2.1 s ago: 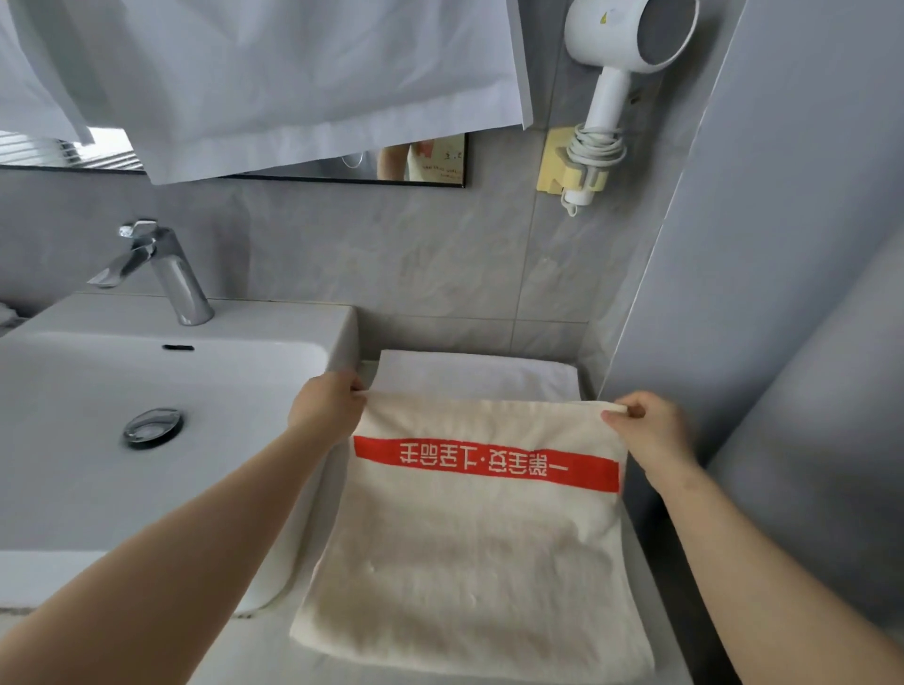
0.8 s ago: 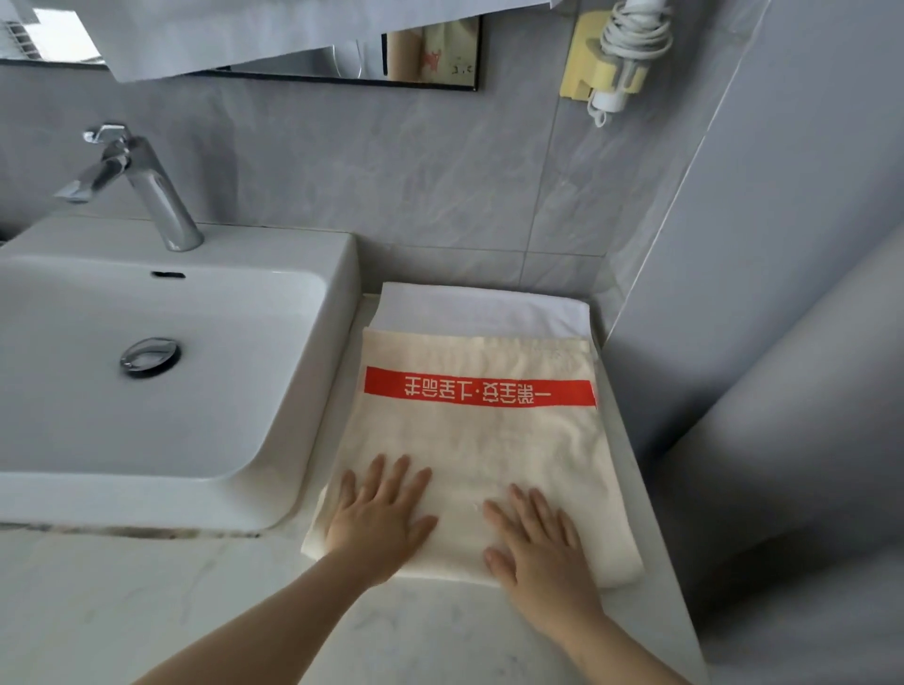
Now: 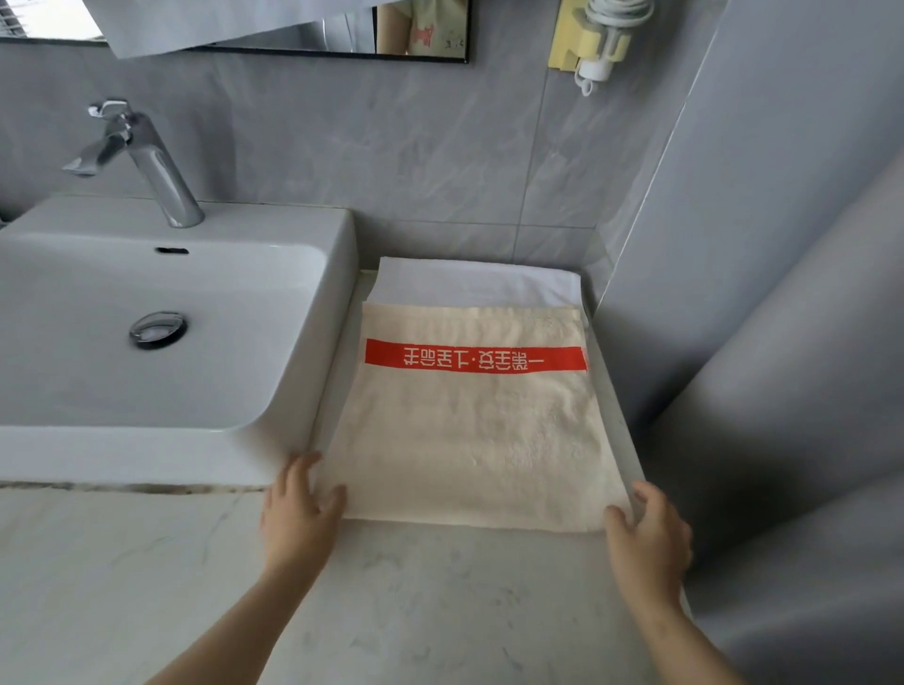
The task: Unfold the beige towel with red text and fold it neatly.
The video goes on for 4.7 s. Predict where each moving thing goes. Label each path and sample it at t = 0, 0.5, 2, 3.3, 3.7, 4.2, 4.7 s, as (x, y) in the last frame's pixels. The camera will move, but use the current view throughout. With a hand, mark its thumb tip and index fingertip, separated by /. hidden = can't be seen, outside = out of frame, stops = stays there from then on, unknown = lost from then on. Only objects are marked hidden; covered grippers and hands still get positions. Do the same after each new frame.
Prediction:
beige towel with red text: (473, 417) (475, 418) (474, 438) (476, 424) (480, 508) (487, 475) (483, 463)
left hand: (342, 483)/(319, 455) (332, 517)/(329, 516) (390, 554)/(382, 512) (334, 463)/(337, 468) (325, 468)/(332, 475) (342, 396)/(342, 412) (355, 389)/(354, 395)
right hand: (611, 506)/(626, 485) (608, 523)/(609, 524) (544, 560)/(555, 519) (630, 492)/(619, 482) (638, 511)/(633, 510) (636, 425)/(634, 425) (614, 404)/(610, 406)

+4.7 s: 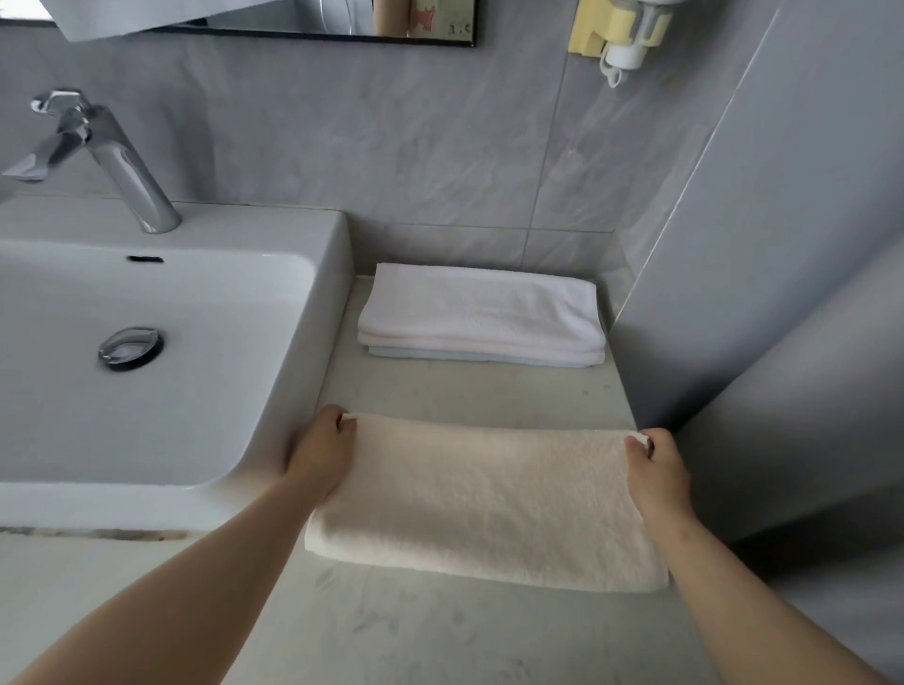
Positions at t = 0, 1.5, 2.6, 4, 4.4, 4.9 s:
beige towel with red text: (489, 501) (487, 502) (485, 497) (495, 295) (490, 301) (487, 304)
left hand: (347, 416)/(346, 421) (412, 413)/(418, 412) (391, 471)/(366, 430) (387, 248)/(370, 253) (391, 271)/(377, 279) (376, 279)/(365, 272)
right hand: (635, 437)/(629, 438) (549, 442)/(555, 443) (578, 486)/(597, 448) (603, 271)/(615, 281) (586, 283)/(597, 293) (584, 302)/(604, 283)

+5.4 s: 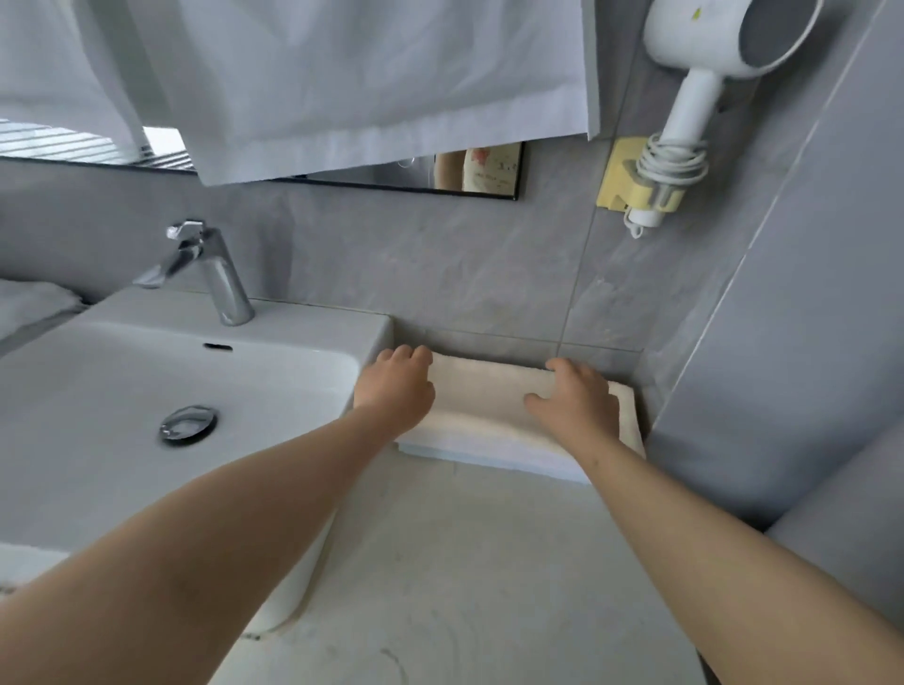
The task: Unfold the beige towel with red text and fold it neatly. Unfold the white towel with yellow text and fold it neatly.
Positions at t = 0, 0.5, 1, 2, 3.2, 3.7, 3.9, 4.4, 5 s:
left hand: (422, 374)/(424, 354) (301, 374)/(301, 344) (17, 451)/(24, 405) outside outside outside outside outside outside
right hand: (531, 392)/(548, 361) (391, 376)/(401, 334) (110, 468)/(135, 401) outside outside outside outside outside outside

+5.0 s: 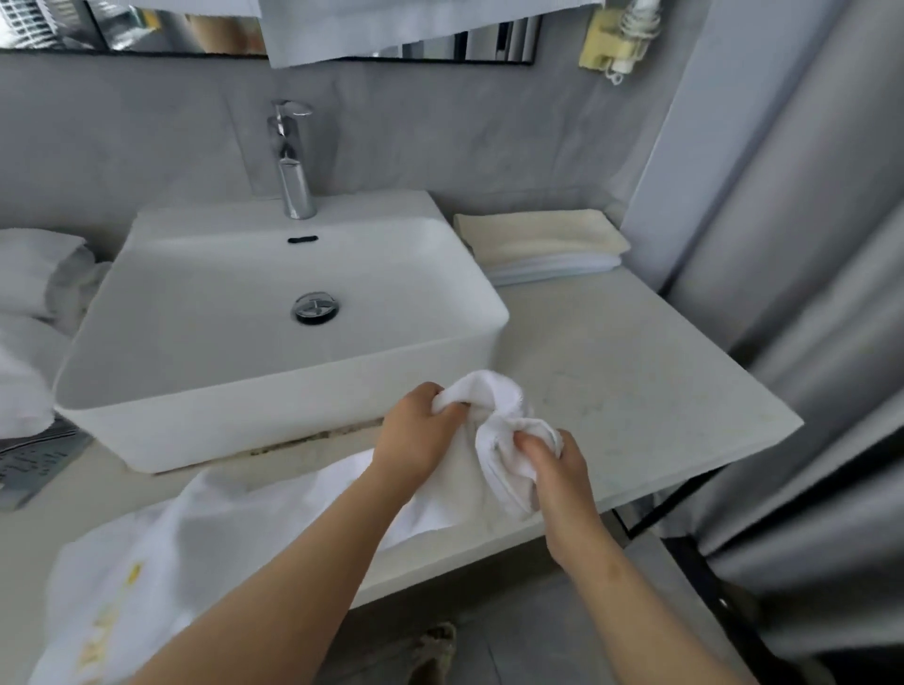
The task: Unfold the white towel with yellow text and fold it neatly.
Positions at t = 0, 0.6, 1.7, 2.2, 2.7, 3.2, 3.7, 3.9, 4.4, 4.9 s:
white towel with yellow text: (304, 511) (543, 390) (518, 398) (536, 387) (585, 360) (606, 309) (603, 252) (584, 245) (604, 227) (634, 200)
left hand: (455, 394)/(452, 407) (576, 313)/(571, 319) (613, 324)/(592, 358) (613, 295)/(574, 303) (586, 259)/(581, 261) (610, 217)/(567, 223) (591, 129)/(584, 134) (572, 102)/(560, 105) (565, 104)/(577, 105) (591, 67)/(594, 61)
right hand: (512, 425)/(516, 427) (612, 330)/(615, 342) (639, 306)/(631, 316) (636, 300)/(619, 277) (633, 310)/(627, 301) (666, 217)/(666, 226) (669, 133)/(691, 147) (649, 161)/(646, 160) (703, 105)/(690, 109) (750, 60)/(749, 53)

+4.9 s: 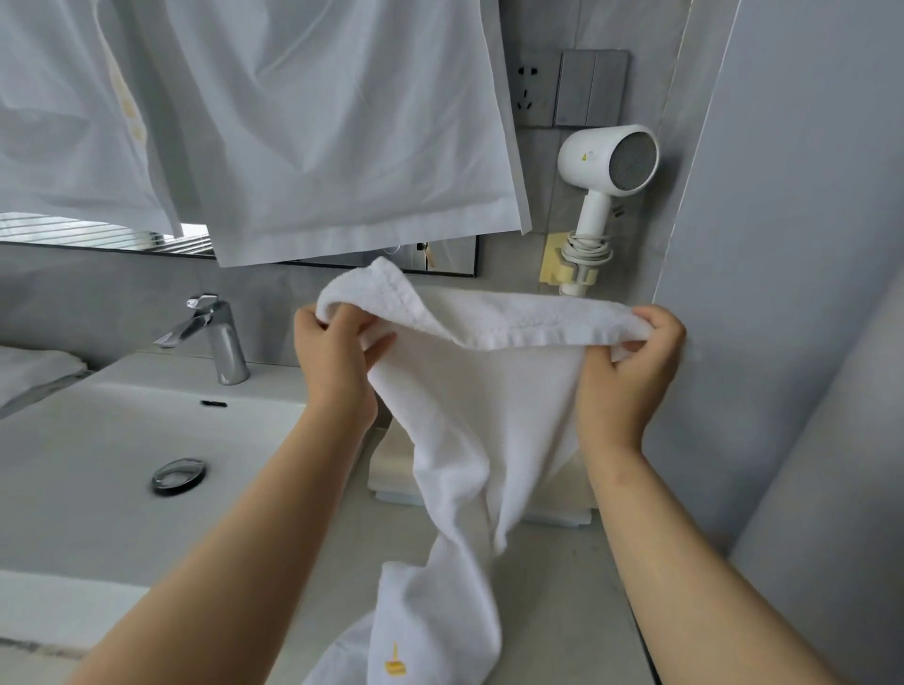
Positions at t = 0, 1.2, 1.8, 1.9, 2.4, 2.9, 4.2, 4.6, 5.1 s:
white towel with yellow text: (466, 466) (474, 520) (471, 547) (469, 552) (468, 568) (478, 577) (471, 598) (461, 607) (462, 602)
left hand: (361, 309)/(349, 306) (413, 411)/(379, 405) (453, 565)/(439, 554) (459, 604)/(440, 569) (421, 610)/(427, 625) (447, 607)/(450, 629) (408, 603)/(394, 578) (372, 621)/(365, 615) (322, 620)/(335, 604)
right hand: (599, 322)/(622, 309) (536, 443)/(539, 424) (514, 608)/(520, 599) (498, 626)/(500, 622) (489, 632)/(470, 629) (483, 627)/(457, 640) (542, 639)/(545, 640) (547, 622)/(557, 636) (605, 653)/(603, 652)

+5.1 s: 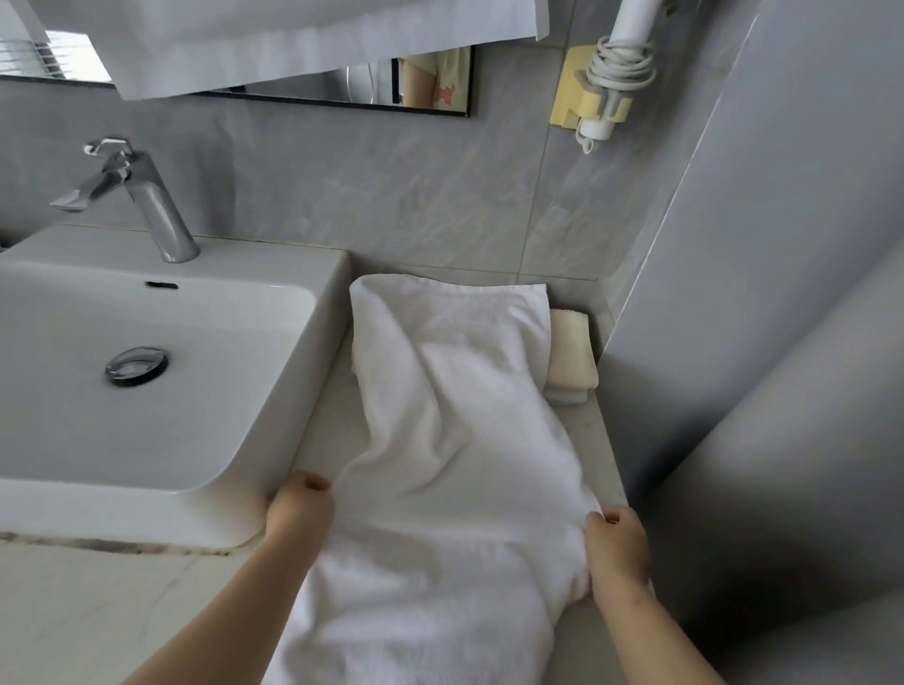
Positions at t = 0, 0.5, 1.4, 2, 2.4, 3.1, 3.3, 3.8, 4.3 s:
white towel with yellow text: (455, 480) (452, 481) (456, 435) (468, 435) (471, 425) (471, 426) (468, 432) (460, 477) (433, 528)
left hand: (314, 500)/(326, 485) (350, 521)/(335, 511) (341, 319)/(351, 339) (382, 327)/(371, 294) (393, 299)/(396, 279) (420, 326)/(416, 320) (424, 351)/(421, 331) (397, 528)/(404, 486) (352, 649)/(364, 627)
right hand: (595, 520)/(592, 518) (563, 528)/(568, 532) (552, 353)/(566, 340) (577, 368)/(565, 358) (547, 341)/(546, 331) (534, 356)/(531, 346) (520, 389)/(522, 364) (545, 529)/(548, 525) (502, 661)/(489, 626)

